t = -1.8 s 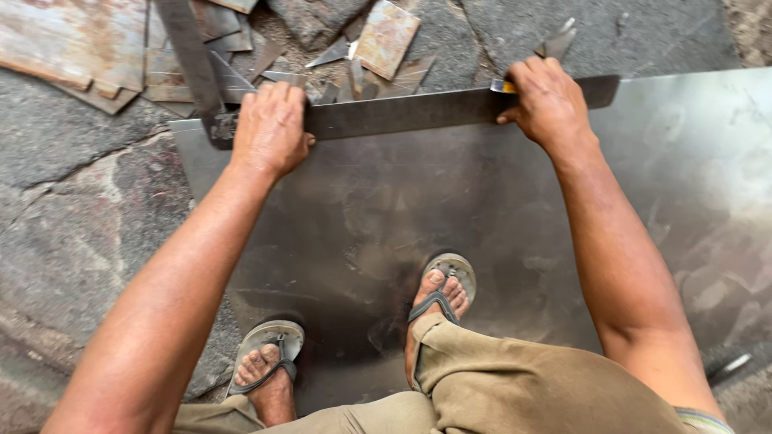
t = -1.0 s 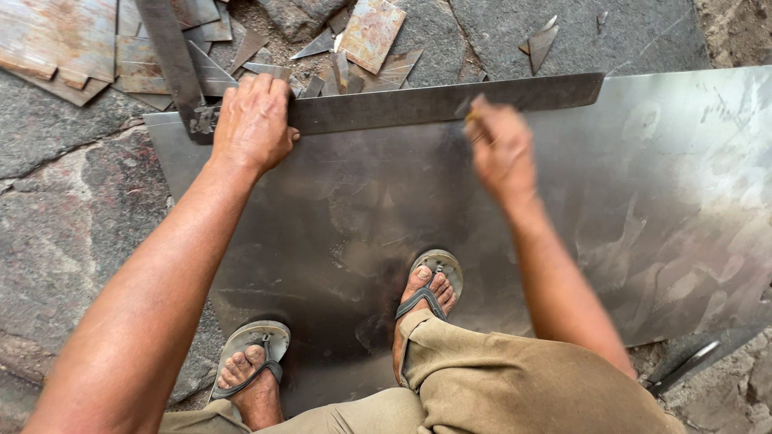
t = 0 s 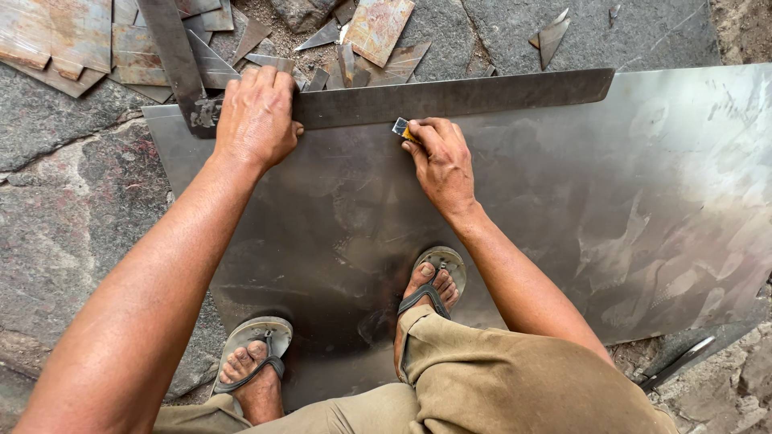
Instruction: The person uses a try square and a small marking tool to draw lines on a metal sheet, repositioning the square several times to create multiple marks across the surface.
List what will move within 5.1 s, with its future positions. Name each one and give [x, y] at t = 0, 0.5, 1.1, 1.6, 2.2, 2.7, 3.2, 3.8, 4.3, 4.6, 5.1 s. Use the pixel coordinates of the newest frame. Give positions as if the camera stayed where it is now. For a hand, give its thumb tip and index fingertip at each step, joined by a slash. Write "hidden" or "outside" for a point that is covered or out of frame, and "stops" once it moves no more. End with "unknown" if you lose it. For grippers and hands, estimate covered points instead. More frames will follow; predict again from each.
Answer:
L-shaped steel try square: [367, 105] [364, 105] [361, 105] [360, 104] [365, 105] [374, 111] [437, 97] [451, 97] stops
small yellow marking tool: [405, 130] [388, 131] [384, 131] [371, 133] [472, 76] [503, 88] [569, 75] [585, 81] [587, 82] [498, 128] [456, 128]
left hand: [299, 127]/[283, 89] [297, 127]/[284, 90] [296, 125]/[283, 87] [296, 125]/[284, 90] [298, 126]/[284, 91] [300, 131]/[288, 98] [364, 120]/[361, 76] [370, 119]/[361, 79] [371, 124]/[370, 82] stops
right hand: [405, 145]/[412, 128] [390, 145]/[394, 125] [386, 145]/[389, 124] [376, 147]/[377, 126] [458, 104]/[475, 60] [497, 116]/[506, 77] [558, 103]/[574, 69] [578, 110]/[592, 73] [576, 111]/[592, 73] [504, 130]/[508, 118] [455, 140]/[463, 126]

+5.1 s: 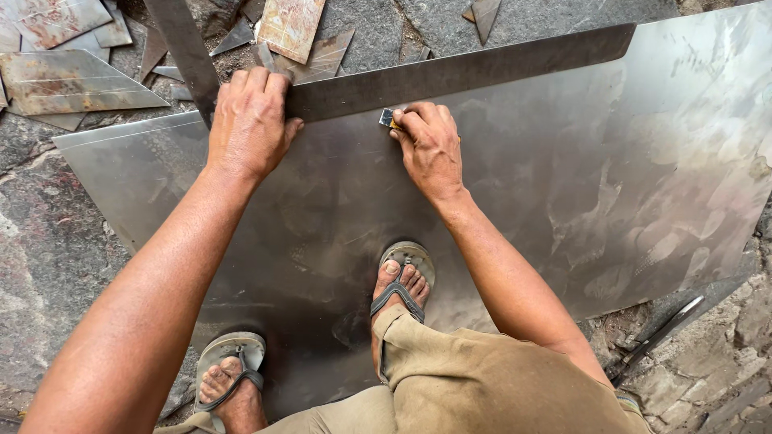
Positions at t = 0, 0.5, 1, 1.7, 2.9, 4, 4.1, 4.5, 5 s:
small yellow marking tool: [391, 121] [397, 168] [390, 117] [397, 146] [407, 115] [416, 136] [417, 144] [418, 111] [410, 161]
right hand: [392, 133]/[397, 118] [401, 182]/[397, 169] [394, 130]/[396, 117] [399, 160]/[405, 141] [412, 123]/[414, 108] [421, 137]/[428, 133] [422, 145]/[425, 132] [420, 122]/[424, 109] [413, 174]/[419, 160]

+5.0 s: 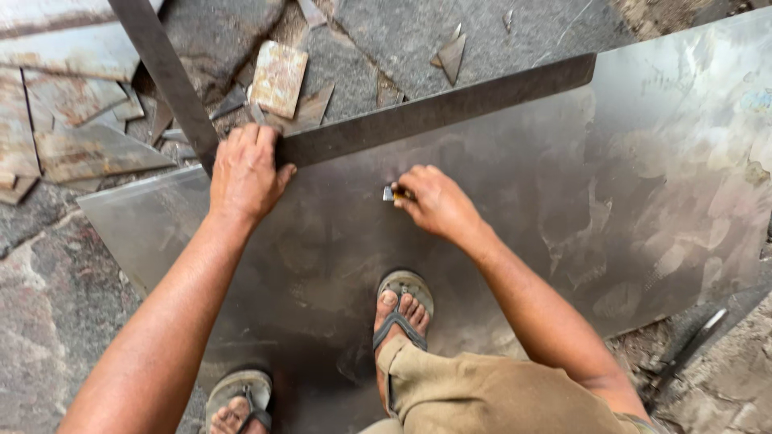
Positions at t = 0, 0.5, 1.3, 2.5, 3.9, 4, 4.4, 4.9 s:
L-shaped steel try square: [364, 130] [368, 131] [368, 129] [366, 130] [407, 118] stops
small yellow marking tool: [393, 194] [407, 147] [407, 147] [408, 148] [487, 91] [484, 93] stops
left hand: [293, 170]/[277, 136] [294, 169]/[275, 136] [294, 169]/[274, 137] [294, 170]/[274, 136] [335, 155]/[323, 121] [333, 157]/[322, 122] stops
right hand: [397, 206]/[401, 192] [410, 157]/[412, 142] [408, 156]/[412, 145] [411, 158]/[413, 144] [480, 118]/[485, 81] [479, 120]/[483, 82] [476, 119]/[478, 82] [475, 120]/[477, 81]

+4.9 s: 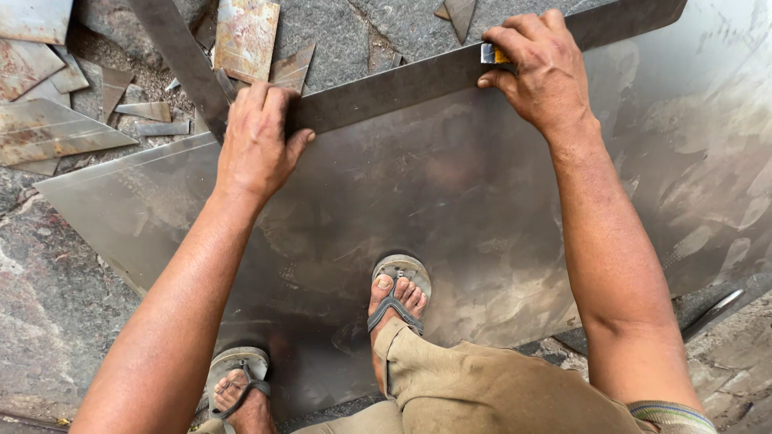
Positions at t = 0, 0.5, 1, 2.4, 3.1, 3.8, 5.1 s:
L-shaped steel try square: [396, 87] [396, 87] [397, 86] [397, 87] [393, 70] [397, 85] [413, 79]
small yellow marking tool: [495, 54] [495, 54] [496, 54] [405, 117] [401, 118] [429, 112] [531, 48]
right hand: [486, 88]/[491, 40] [486, 87]/[492, 39] [486, 86]/[492, 40] [414, 131]/[415, 126] [410, 140]/[410, 134] [430, 123]/[434, 108] [510, 95]/[540, 25]

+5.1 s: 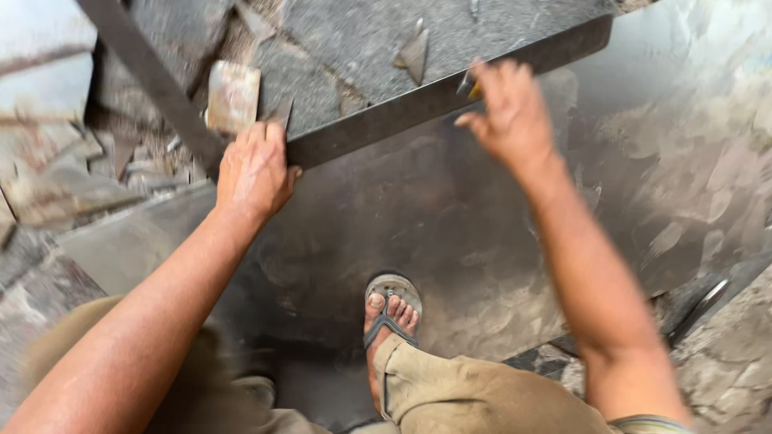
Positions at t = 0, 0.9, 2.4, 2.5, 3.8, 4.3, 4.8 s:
L-shaped steel try square: [376, 121] [366, 106] [537, 68] [536, 70] [530, 70] [534, 67] [523, 71]
small yellow marking tool: [472, 87] [485, 47] [662, 20] [662, 18] [637, 22] stops
left hand: [298, 173]/[277, 145] [286, 146]/[270, 114] [450, 108]/[438, 87] [450, 108]/[438, 85] [441, 102]/[437, 88] [436, 123]/[430, 82] [404, 123]/[425, 88]
right hand: [461, 125]/[474, 69] [494, 65]/[491, 26] [640, 45]/[655, 2] [641, 44]/[654, 1] [615, 54]/[627, 11] stops

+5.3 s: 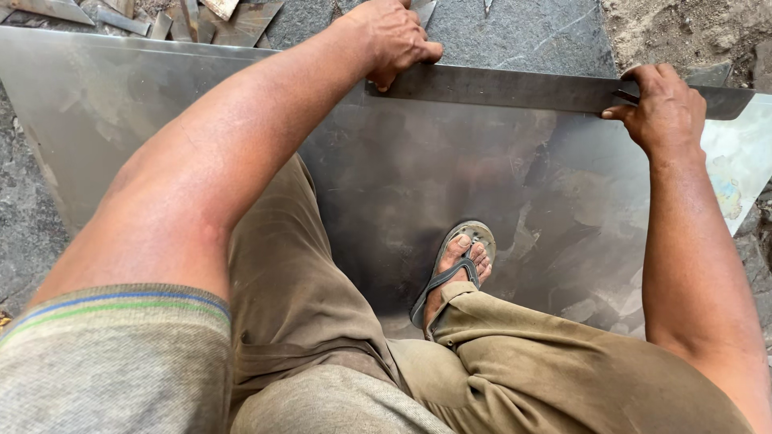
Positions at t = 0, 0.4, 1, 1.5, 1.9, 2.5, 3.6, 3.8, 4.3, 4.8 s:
small yellow marking tool: [627, 95] [464, 140] [443, 112] [443, 119] [420, 178] [673, 91] [587, 123] [588, 120] [590, 118] [564, 176]
right hand: [603, 120]/[630, 89] [474, 149]/[476, 129] [442, 122]/[449, 112] [446, 125]/[452, 115] [424, 161]/[429, 150] [654, 115]/[680, 78] [585, 131]/[596, 122] [584, 130]/[596, 122] [582, 139]/[593, 128] [564, 168]/[570, 158]

